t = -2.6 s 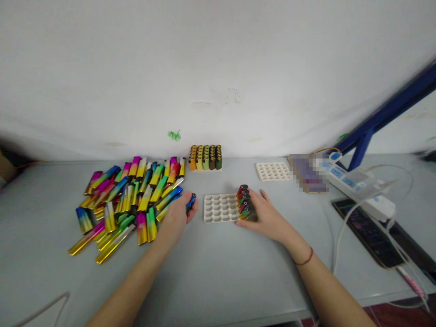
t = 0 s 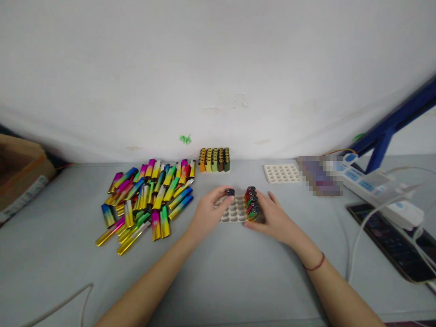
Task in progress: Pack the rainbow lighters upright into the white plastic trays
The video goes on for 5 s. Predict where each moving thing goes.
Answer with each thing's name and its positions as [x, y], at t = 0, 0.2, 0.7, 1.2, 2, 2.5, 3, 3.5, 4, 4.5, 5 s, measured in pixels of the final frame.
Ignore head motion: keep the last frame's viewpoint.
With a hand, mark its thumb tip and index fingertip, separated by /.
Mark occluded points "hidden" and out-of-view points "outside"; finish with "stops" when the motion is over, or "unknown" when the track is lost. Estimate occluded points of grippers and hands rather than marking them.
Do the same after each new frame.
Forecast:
blue and gold lighter: [229, 195] [236, 189] [241, 193] stops
blue and gold lighter: [181, 207] [181, 207] [181, 207] [181, 207] [185, 201] [189, 188] [195, 191] [192, 195] [192, 191] [189, 191] [199, 195]
left hand: [234, 197]/[234, 192] [240, 192]/[240, 187] [241, 195]/[244, 190] [224, 192]/[226, 183] [190, 199]/[188, 202] [200, 185]/[193, 189] [194, 180]/[202, 194] [192, 184]/[196, 200] [190, 182]/[196, 197] [187, 181]/[192, 197] [195, 181]/[207, 192]

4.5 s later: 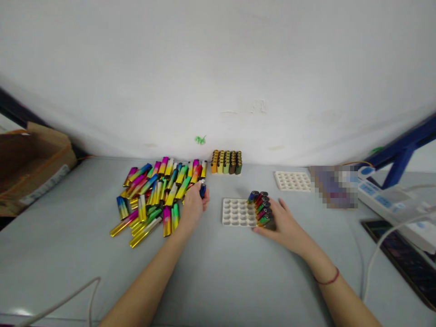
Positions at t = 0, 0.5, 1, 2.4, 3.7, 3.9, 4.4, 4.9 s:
blue and gold lighter: [202, 191] [212, 195] [242, 202] [253, 200] stops
blue and gold lighter: [192, 196] [192, 196] [192, 196] [196, 189] [214, 194] [216, 197] [220, 198] [220, 199]
left hand: [200, 181]/[204, 197] [209, 182]/[219, 194] [245, 205]/[246, 199] [216, 194]/[218, 189] [213, 182]/[216, 200] [215, 186]/[217, 203] [219, 189]/[221, 206] [219, 192]/[221, 206]

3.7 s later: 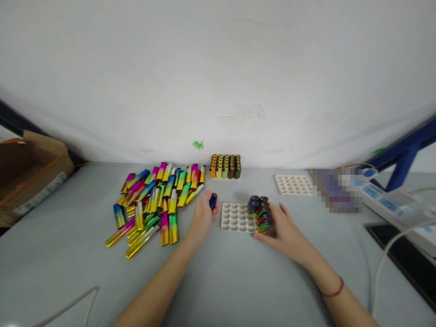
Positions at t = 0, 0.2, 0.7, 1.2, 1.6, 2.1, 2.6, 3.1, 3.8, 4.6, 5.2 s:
blue and gold lighter: [213, 201] [215, 204] [219, 205] [219, 205] [223, 204] [247, 216] [252, 214] stops
red and gold lighter: hidden hidden hidden hidden hidden hidden hidden hidden hidden [200, 182] [218, 199]
left hand: [212, 188]/[216, 206] [213, 192]/[216, 210] [218, 195]/[221, 213] [218, 198]/[220, 213] [219, 193]/[232, 202] [250, 218]/[252, 212] [252, 219]/[256, 211] [252, 218]/[250, 213] [201, 182]/[194, 178] [197, 187]/[199, 178] [226, 203]/[228, 198]

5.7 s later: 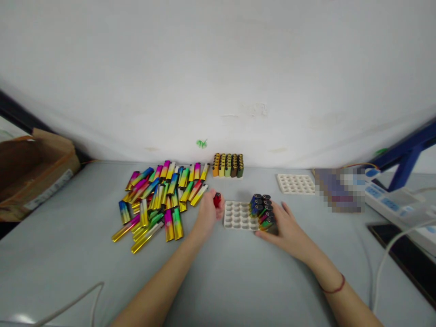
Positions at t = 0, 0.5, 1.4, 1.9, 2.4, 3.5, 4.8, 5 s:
red and gold lighter: [217, 201] [220, 203] [221, 204] [230, 200] [253, 218] [257, 216] stops
silver and gold lighter: [199, 194] [199, 194] [199, 194] [199, 194] [199, 194] [200, 192] [221, 203] [219, 203]
left hand: [216, 188]/[219, 207] [219, 192]/[222, 207] [221, 193]/[222, 209] [230, 196]/[236, 198] [256, 222]/[257, 214] [207, 189]/[205, 186] [221, 190]/[224, 211] [220, 192]/[222, 210]

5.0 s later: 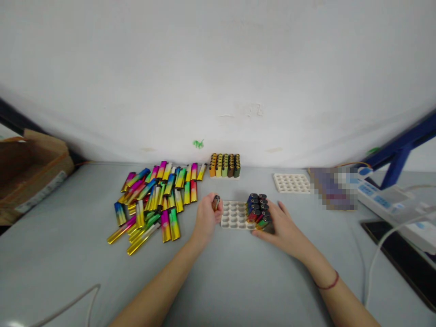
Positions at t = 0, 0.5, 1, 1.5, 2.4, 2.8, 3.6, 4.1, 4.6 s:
silver and gold lighter: [215, 203] [215, 200] [216, 200] [232, 199] [252, 222] stops
red and gold lighter: [193, 191] [193, 191] [193, 191] [193, 191] [193, 191] [194, 188] [203, 185] [217, 201] [220, 204]
left hand: [216, 192]/[218, 210] [214, 190]/[218, 209] [216, 192]/[218, 209] [235, 203]/[237, 198] [253, 227]/[252, 221] [214, 193]/[213, 192] [205, 186]/[208, 185] [216, 187]/[220, 205] [217, 193]/[221, 211]

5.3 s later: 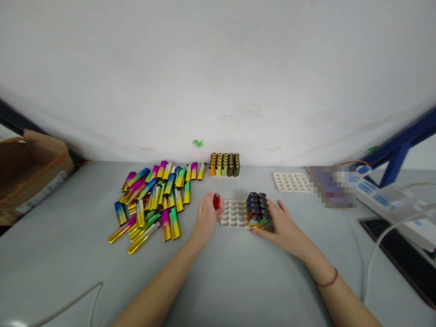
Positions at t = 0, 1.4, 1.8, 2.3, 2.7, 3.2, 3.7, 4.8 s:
red and gold lighter: [217, 202] [238, 201] [242, 199] stops
silver and gold lighter: [202, 171] [202, 171] [202, 171] [201, 171] [201, 185] [205, 187] [206, 186] [206, 196]
left hand: [214, 191]/[217, 209] [240, 203]/[240, 198] [242, 201]/[246, 194] [203, 186]/[206, 175] [204, 190]/[203, 194] [204, 192]/[205, 187] [213, 189]/[211, 189] [204, 185]/[210, 197]

